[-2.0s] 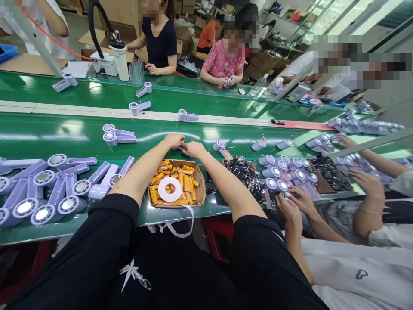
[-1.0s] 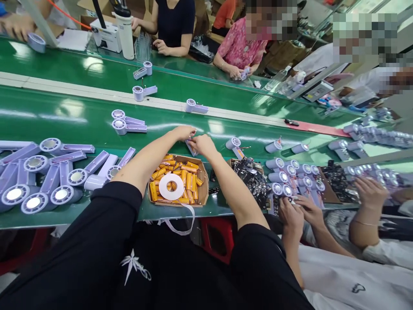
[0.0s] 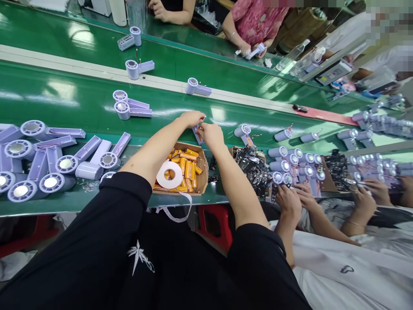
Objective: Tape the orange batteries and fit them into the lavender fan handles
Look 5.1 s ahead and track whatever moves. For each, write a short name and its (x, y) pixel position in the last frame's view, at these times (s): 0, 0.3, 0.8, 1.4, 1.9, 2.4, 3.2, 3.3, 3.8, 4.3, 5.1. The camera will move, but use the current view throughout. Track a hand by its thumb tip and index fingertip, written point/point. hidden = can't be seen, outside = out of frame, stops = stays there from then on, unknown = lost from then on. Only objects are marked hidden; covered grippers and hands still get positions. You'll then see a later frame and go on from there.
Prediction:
white tape roll: (169, 175) (169, 175) (171, 174) (169, 168) (162, 166) (166, 170) (165, 173) (166, 173) (167, 177) (171, 176) (176, 167)
lavender handheld fan: (197, 133) (201, 133) (238, 136) stops
orange battery: (199, 132) (204, 133) (243, 141) stops
orange battery: hidden hidden hidden hidden hidden (206, 169) (224, 172) (198, 133) hidden hidden hidden
orange battery: hidden hidden hidden hidden hidden hidden hidden hidden (199, 178) (202, 190) (215, 168)
left hand: (201, 122)/(202, 124) (203, 122)/(204, 124) (169, 189)/(179, 181) (164, 181)/(171, 175) (155, 180)/(163, 174) (161, 182)/(168, 178) (162, 186)/(170, 179) (162, 187)/(170, 179) (159, 186)/(171, 183) (163, 183)/(176, 186) (182, 163)/(185, 156)
right hand: (197, 130)/(200, 129) (199, 132)/(199, 128) (205, 189)/(201, 185) (178, 205)/(176, 206) (191, 166)/(196, 164) (205, 167)/(195, 163) (219, 163)/(205, 155) (206, 167)/(199, 165) (186, 181)/(188, 169) (188, 193)/(186, 180) (210, 165)/(216, 155)

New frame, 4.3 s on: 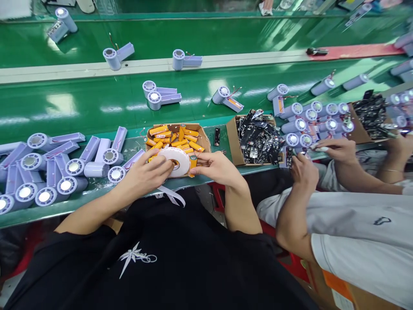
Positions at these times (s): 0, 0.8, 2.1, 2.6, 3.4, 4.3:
white tape roll: (174, 162) (177, 153) (177, 152) (177, 152) (178, 149) (160, 155)
lavender handheld fan: (163, 99) (163, 99) (183, 113) (184, 113) (217, 93) (217, 93)
orange battery: (193, 164) (209, 143) (193, 108) (203, 102) (226, 88) (226, 88)
left hand: (164, 169)/(178, 170) (180, 146)/(182, 139) (183, 108)/(181, 109) (186, 106)/(186, 107) (174, 165)/(180, 159) (150, 164)/(164, 160)
right hand: (189, 173)/(185, 162) (208, 142)/(215, 130) (191, 112)/(189, 103) (185, 119)/(185, 113) (177, 179)/(184, 174) (174, 130)/(176, 133)

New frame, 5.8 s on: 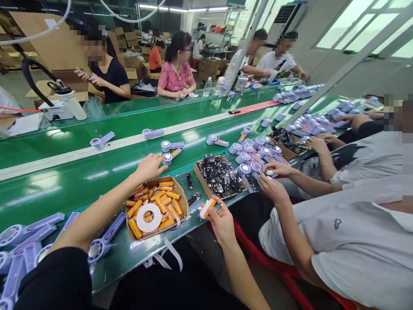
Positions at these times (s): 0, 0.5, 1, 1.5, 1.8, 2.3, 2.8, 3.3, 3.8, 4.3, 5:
white tape roll: (148, 217) (148, 217) (148, 217) (148, 217) (148, 217) (148, 217) (147, 214) (138, 215) (149, 220) (150, 214) (153, 213)
lavender handheld fan: (171, 146) (169, 143) (149, 168) (154, 170) (152, 172) (155, 165) stops
orange battery: (208, 208) (207, 211) (170, 168) (155, 165) (156, 164) (161, 161) stops
orange battery: hidden hidden hidden hidden hidden hidden hidden (153, 202) (153, 207) (148, 212) (183, 200)
left hand: (166, 165)/(166, 159) (162, 149)/(166, 145) (148, 170)/(148, 171) (153, 164)/(153, 165) (154, 167)/(156, 168) (159, 197)/(162, 192) (149, 229)/(148, 222) (135, 229)/(140, 222) (145, 233)/(154, 224) (144, 228)/(154, 217) (123, 240)/(118, 231)
right hand: (208, 207)/(210, 198) (202, 213)/(204, 201) (167, 171)/(171, 162) (154, 170)/(155, 163) (154, 178)/(155, 173) (167, 227)/(173, 222) (183, 266)/(176, 278) (158, 204)/(157, 198) (165, 205)/(176, 201) (158, 220)/(158, 204) (190, 204)/(199, 184)

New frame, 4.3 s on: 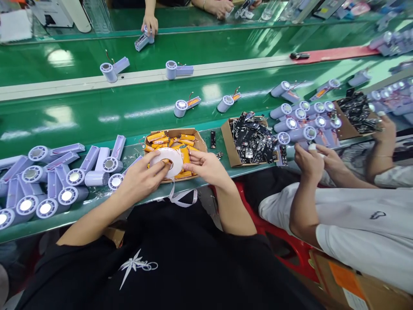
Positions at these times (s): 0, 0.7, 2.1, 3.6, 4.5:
white tape roll: (166, 163) (169, 162) (169, 162) (152, 166) (165, 167)
lavender handheld fan: (121, 177) (125, 173) (141, 120) (152, 109) (152, 109)
orange battery: (187, 158) (221, 153) (139, 117) (162, 114) (162, 114)
orange battery: hidden hidden hidden (190, 141) (181, 159)
left hand: (162, 174)/(173, 166) (139, 180)/(135, 172) (145, 114)/(146, 116) (148, 177)/(155, 172) (155, 172)/(166, 173)
right hand: (179, 169)/(177, 154) (217, 160)/(233, 140) (149, 124)/(148, 119) (191, 147)/(189, 137) (180, 169)/(177, 155)

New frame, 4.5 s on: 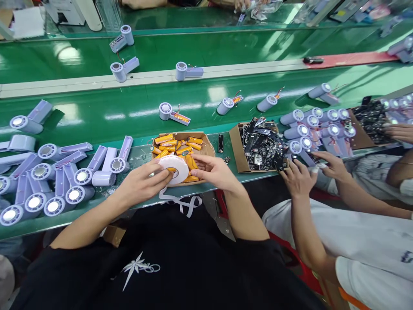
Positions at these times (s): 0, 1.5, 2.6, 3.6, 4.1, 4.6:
white tape roll: (173, 170) (178, 162) (178, 162) (178, 162) (183, 159) (149, 145)
lavender handheld fan: (121, 158) (152, 119) (166, 122) (174, 118) (189, 112) (189, 112)
orange battery: (192, 164) (172, 111) (168, 119) (193, 118) stops
left hand: (164, 175)/(175, 176) (146, 127)/(153, 124) (165, 114)/(166, 113) (174, 118)/(178, 113) (176, 168)/(184, 164) (148, 157)/(152, 152)
right hand: (191, 173)/(186, 159) (197, 133)/(205, 119) (173, 123)/(171, 116) (193, 122)/(192, 122) (189, 179)/(189, 175) (181, 216)/(192, 219)

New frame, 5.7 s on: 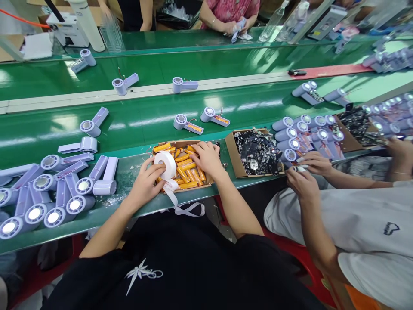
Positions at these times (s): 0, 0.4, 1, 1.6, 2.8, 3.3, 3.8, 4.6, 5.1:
white tape roll: (165, 165) (166, 166) (166, 169) (170, 174) (176, 165) stops
lavender handheld fan: (94, 123) (94, 123) (94, 123) (94, 123) (94, 123) (94, 123) (132, 126) (167, 128) (170, 130)
orange battery: (193, 152) (195, 153) (194, 165) (194, 171) (210, 158) (207, 159) (209, 156) (177, 123) (176, 128)
left hand: (164, 177)/(167, 171) (164, 178)/(168, 171) (163, 180)/(170, 174) (164, 185)/(174, 181) (180, 180)/(186, 172) unknown
right hand: (191, 154)/(191, 147) (193, 152)/(192, 149) (194, 167)/(190, 160) (192, 173)/(185, 165) (211, 157)/(216, 148) (206, 160)/(210, 151) (206, 157)/(209, 148) (173, 128)/(176, 120) (174, 131)/(174, 124)

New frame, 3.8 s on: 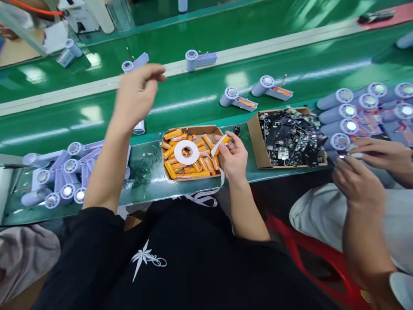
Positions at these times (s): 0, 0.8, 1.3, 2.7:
lavender handheld fan: (131, 112) (170, 114) (173, 115) (187, 113)
orange battery: (221, 144) (187, 108) (186, 113) hidden
right hand: (217, 144)/(222, 135) (182, 114)/(185, 104) (184, 117)/(184, 109) (191, 120)/(189, 117)

